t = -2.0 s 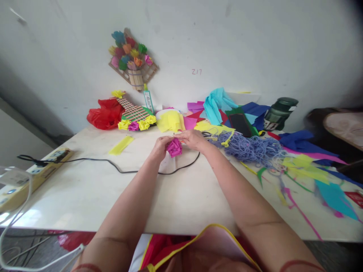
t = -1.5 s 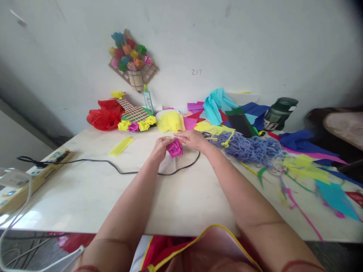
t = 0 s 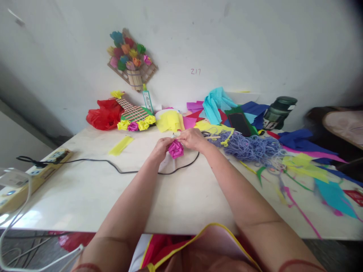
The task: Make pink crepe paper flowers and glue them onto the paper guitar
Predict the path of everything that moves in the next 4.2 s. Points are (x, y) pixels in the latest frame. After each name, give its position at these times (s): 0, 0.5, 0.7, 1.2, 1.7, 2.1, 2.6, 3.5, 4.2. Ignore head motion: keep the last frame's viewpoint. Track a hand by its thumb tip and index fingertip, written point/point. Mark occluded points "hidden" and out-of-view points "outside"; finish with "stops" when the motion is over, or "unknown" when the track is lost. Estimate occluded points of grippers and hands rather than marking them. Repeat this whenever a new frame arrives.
left hand: (176, 139)/(174, 143) (175, 139)/(173, 145) (175, 140)/(174, 145) (175, 142)/(176, 143) (175, 140)/(173, 144) (175, 142)/(175, 144) (177, 142)/(176, 138) stops
right hand: (178, 140)/(178, 142) (178, 139)/(175, 141) (179, 138)/(176, 140) (179, 140)/(176, 140) (179, 139)/(176, 140) (181, 140)/(177, 140) (181, 138)/(176, 136) stops

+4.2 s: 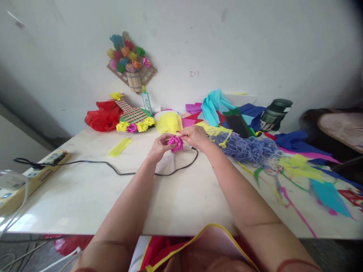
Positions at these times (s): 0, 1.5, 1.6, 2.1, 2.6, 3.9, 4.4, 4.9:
pink crepe paper flower: (175, 144) (172, 141) (171, 140) (169, 140) (168, 138) stops
thin wooden stick: (181, 134) (180, 132) (179, 133) (211, 136) (215, 147) stops
white hot glue gun: (182, 149) (182, 149) (182, 149) (182, 149) (182, 149) (181, 127) (180, 128) (179, 131)
left hand: (178, 146)/(175, 137) (174, 143)/(171, 135) (173, 142)/(170, 135) (171, 141)/(168, 134) (170, 140)/(166, 133) stops
right hand: (181, 137)/(178, 137) (180, 134)/(183, 135) (182, 133)/(185, 134) (195, 133)/(195, 134) (187, 144)/(184, 139) (182, 136)/(183, 131) stops

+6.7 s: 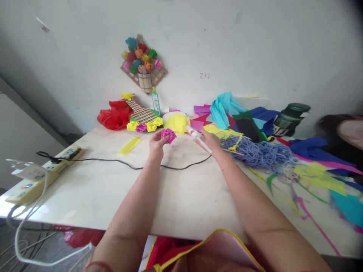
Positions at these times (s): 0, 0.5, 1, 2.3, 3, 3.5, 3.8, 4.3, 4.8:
pink crepe paper flower: (168, 136) (172, 138) (177, 141) (178, 142) (179, 142) (179, 143) (179, 143) (180, 143) (181, 145)
thin wooden stick: hidden (224, 149) (222, 150) (206, 131) stops
white hot glue gun: (196, 135) (182, 147) (189, 147) stops
left hand: (169, 136)/(164, 131) (173, 139)/(169, 132) (178, 142)/(176, 134) (178, 143)/(176, 135) (179, 144)/(177, 135) (179, 144)/(177, 136) (179, 144)/(177, 136) (181, 145)/(179, 137) (183, 146)/(181, 138)
right hand: (194, 139)/(197, 133) (188, 151)/(186, 142) (210, 147)/(210, 144) (194, 131)/(197, 134) (193, 134)/(197, 135) (192, 134)/(197, 135) stops

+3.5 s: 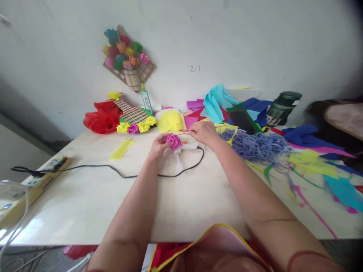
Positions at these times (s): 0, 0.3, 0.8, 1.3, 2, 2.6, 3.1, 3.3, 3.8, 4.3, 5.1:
thin wooden stick: (201, 128) (201, 128) (201, 129) (202, 130) (202, 130) (203, 130) (203, 129) (204, 128) (206, 128) (214, 136) (222, 149)
right hand: (187, 132)/(191, 133) (187, 132)/(191, 132) (186, 133)/(191, 133) (188, 134)/(190, 133) (188, 135)/(190, 134) (187, 137)/(189, 135) (188, 135)/(190, 134) (190, 133)/(192, 132) (191, 127)/(192, 129) (203, 135)/(204, 136) (176, 139)/(178, 130)

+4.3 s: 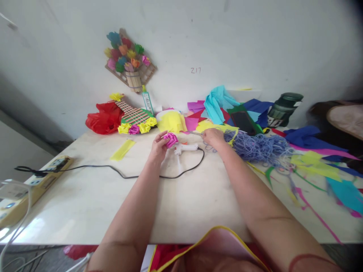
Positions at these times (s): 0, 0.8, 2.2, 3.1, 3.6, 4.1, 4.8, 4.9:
pink crepe paper flower: (170, 140) (175, 141) (184, 137) (181, 137) (177, 141) (178, 140) (183, 131) (185, 130)
thin wooden stick: (214, 137) (222, 150) (222, 150) (222, 150) (222, 150) (222, 150) hidden hidden
green paper guitar with flowers: (136, 116) (136, 116) (136, 116) (135, 117) (135, 117) (135, 116) (139, 109) (141, 108)
left hand: (170, 139)/(167, 132) (175, 140)/(173, 133) (152, 139)/(150, 137) unknown
right hand: (204, 136)/(205, 137) (177, 140)/(178, 131) (184, 136)/(184, 128) (181, 137)/(182, 128) (177, 140)/(177, 131) (177, 139)/(178, 131) (184, 131)/(184, 126) (186, 129)/(186, 125)

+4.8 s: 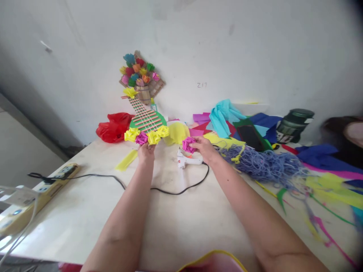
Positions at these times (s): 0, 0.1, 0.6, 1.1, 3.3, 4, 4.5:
pink crepe paper flower: (189, 145) (191, 144) (198, 137) (205, 130) (200, 142) stops
green paper guitar with flowers: (147, 121) (149, 120) (171, 127) (186, 136) (185, 142) (188, 136) (189, 134)
left hand: (149, 142)/(145, 138) (149, 144)/(146, 139) (155, 152)/(154, 147) (159, 154)/(159, 146) (151, 146)/(153, 144) (166, 159)/(166, 141) (177, 152)/(176, 143)
right hand: (189, 145)/(190, 139) (191, 143)/(191, 139) (200, 137)/(200, 130) (206, 130)/(209, 125) (202, 140)/(203, 135) stops

